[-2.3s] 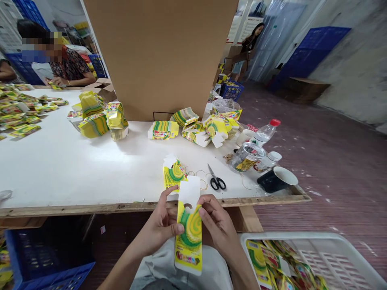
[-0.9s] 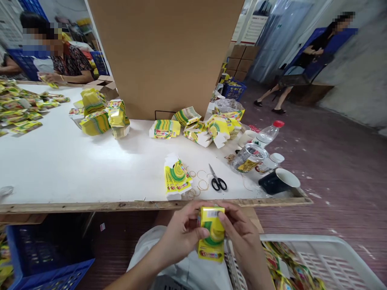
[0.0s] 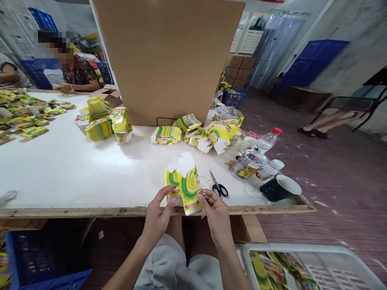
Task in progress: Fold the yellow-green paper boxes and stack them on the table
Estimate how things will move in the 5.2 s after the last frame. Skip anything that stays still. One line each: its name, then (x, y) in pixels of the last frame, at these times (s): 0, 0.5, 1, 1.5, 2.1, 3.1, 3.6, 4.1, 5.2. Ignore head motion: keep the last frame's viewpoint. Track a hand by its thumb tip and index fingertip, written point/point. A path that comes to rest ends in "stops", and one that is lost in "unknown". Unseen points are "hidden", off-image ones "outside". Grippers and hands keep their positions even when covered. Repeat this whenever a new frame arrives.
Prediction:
yellow-green paper box: (190, 188) (187, 214) (191, 214) (197, 227) (197, 227) hidden hidden hidden hidden
yellow-green paper box: hidden hidden (179, 178) (179, 178) (179, 178) (183, 186) (192, 181) (191, 211) (206, 241)
left hand: (175, 198)/(176, 187) (183, 202)/(187, 198) (185, 212)/(181, 191) (190, 222)/(188, 199) (192, 221)/(191, 201) (182, 208)/(187, 193) (177, 201)/(178, 188) (185, 205)/(190, 198) (199, 236)/(198, 205)
right hand: (198, 193)/(197, 192) (190, 215)/(190, 214) (197, 212)/(199, 196) (208, 209)/(205, 201) (197, 215)/(198, 205) (189, 190)/(190, 191) (196, 189)/(195, 190) (194, 212)/(194, 209) (216, 215)/(213, 206)

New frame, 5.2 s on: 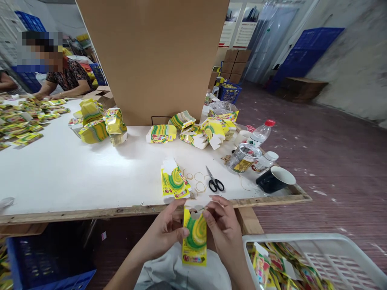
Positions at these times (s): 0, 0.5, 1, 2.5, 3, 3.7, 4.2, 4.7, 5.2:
yellow-green paper box: (195, 234) (192, 227) (251, 243) (305, 288) (305, 288) (305, 288) (305, 288) (305, 288) hidden
yellow-green paper box: (176, 180) (176, 180) (176, 180) (191, 212) (193, 217) (195, 225) (195, 225) (218, 234) hidden
left hand: (191, 230)/(191, 201) (190, 223)/(193, 203) (194, 219)/(196, 199) (186, 201)/(191, 194) (188, 213)/(187, 191) (192, 221)/(193, 202) (193, 220)/(195, 199) (197, 219)/(198, 200) (173, 200)/(177, 190)
right hand: (208, 209)/(206, 201) (197, 214)/(196, 202) (250, 226)/(247, 217) (194, 214)/(195, 216) (201, 213)/(203, 194) (212, 213)/(201, 205) (201, 213)/(201, 202) (231, 222)/(225, 215) (187, 183)/(188, 183)

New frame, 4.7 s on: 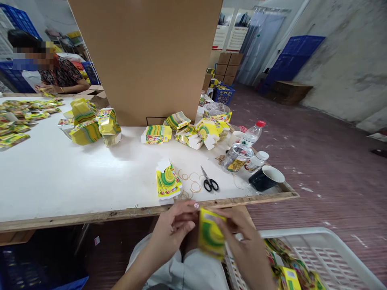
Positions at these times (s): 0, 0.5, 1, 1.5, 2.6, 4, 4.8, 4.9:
yellow-green paper box: (168, 180) (169, 181) (168, 203) (170, 206) (189, 235) (188, 230) hidden hidden
left hand: (191, 220)/(192, 201) (168, 201)/(172, 191) (164, 200)/(176, 193) (167, 205)/(177, 199) (187, 231)/(186, 207) (188, 225)/(188, 200) (172, 201)/(171, 183) (173, 203)/(175, 186)
right hand: (224, 221)/(219, 214) (182, 184)/(183, 183) (184, 201)/(184, 201) (184, 207)/(181, 208) (204, 228)/(202, 206) (191, 212)/(196, 203) (221, 219)/(220, 215) (197, 202)/(197, 199)

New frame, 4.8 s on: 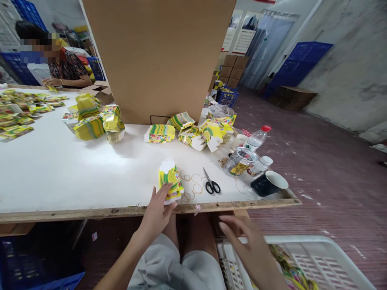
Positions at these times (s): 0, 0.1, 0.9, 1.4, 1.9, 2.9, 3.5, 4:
yellow-green paper box: (172, 181) (174, 182) (181, 209) (185, 210) (191, 241) (191, 227) (266, 266) hidden
yellow-green paper box: hidden hidden hidden hidden (170, 179) (170, 179) (170, 179) (182, 184)
left hand: (174, 201)/(174, 184) (176, 204)/(177, 187) (177, 205)/(182, 199) (182, 210)/(173, 190) (185, 234)/(185, 211) (188, 223)/(190, 203) (175, 200)/(174, 182) (177, 202)/(175, 183)
right hand: (225, 223)/(223, 218) (200, 204)/(200, 201) (187, 213)/(186, 210) (190, 213)/(193, 202) (201, 214)/(199, 216) (194, 214)/(195, 203) (252, 237)/(253, 235) (188, 190)/(191, 188)

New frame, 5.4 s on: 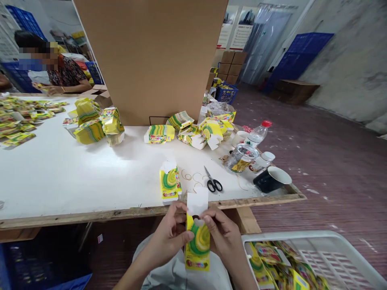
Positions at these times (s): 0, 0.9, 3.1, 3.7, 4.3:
yellow-green paper box: (170, 180) (170, 180) (196, 194) (188, 217) (188, 222)
left hand: (196, 234)/(189, 211) (193, 225)/(195, 207) (183, 217)/(186, 201) (186, 218)/(198, 206) (187, 224)/(184, 200)
right hand: (205, 216)/(202, 216) (199, 219)/(197, 207) (203, 204)/(207, 198) (198, 224)/(197, 219) (198, 222)/(199, 203)

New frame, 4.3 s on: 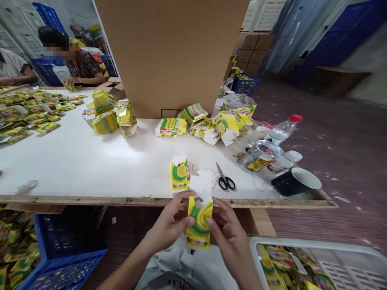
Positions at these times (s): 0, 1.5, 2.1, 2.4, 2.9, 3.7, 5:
yellow-green paper box: (199, 217) (237, 246) hidden hidden hidden hidden hidden
yellow-green paper box: (180, 173) (180, 173) (195, 186) (191, 205) (193, 208) (201, 233) (254, 247)
left hand: (197, 220)/(195, 195) (201, 213)/(201, 192) (188, 200)/(188, 181) (188, 198)/(196, 190) (189, 202)/(197, 196) (199, 230)/(196, 210) (194, 202)/(197, 186)
right hand: (209, 218)/(210, 199) (246, 230)/(244, 221) (201, 189)/(205, 185) (202, 206)/(202, 202) (201, 207)/(199, 204) (212, 212)/(209, 214) (254, 233)/(251, 222)

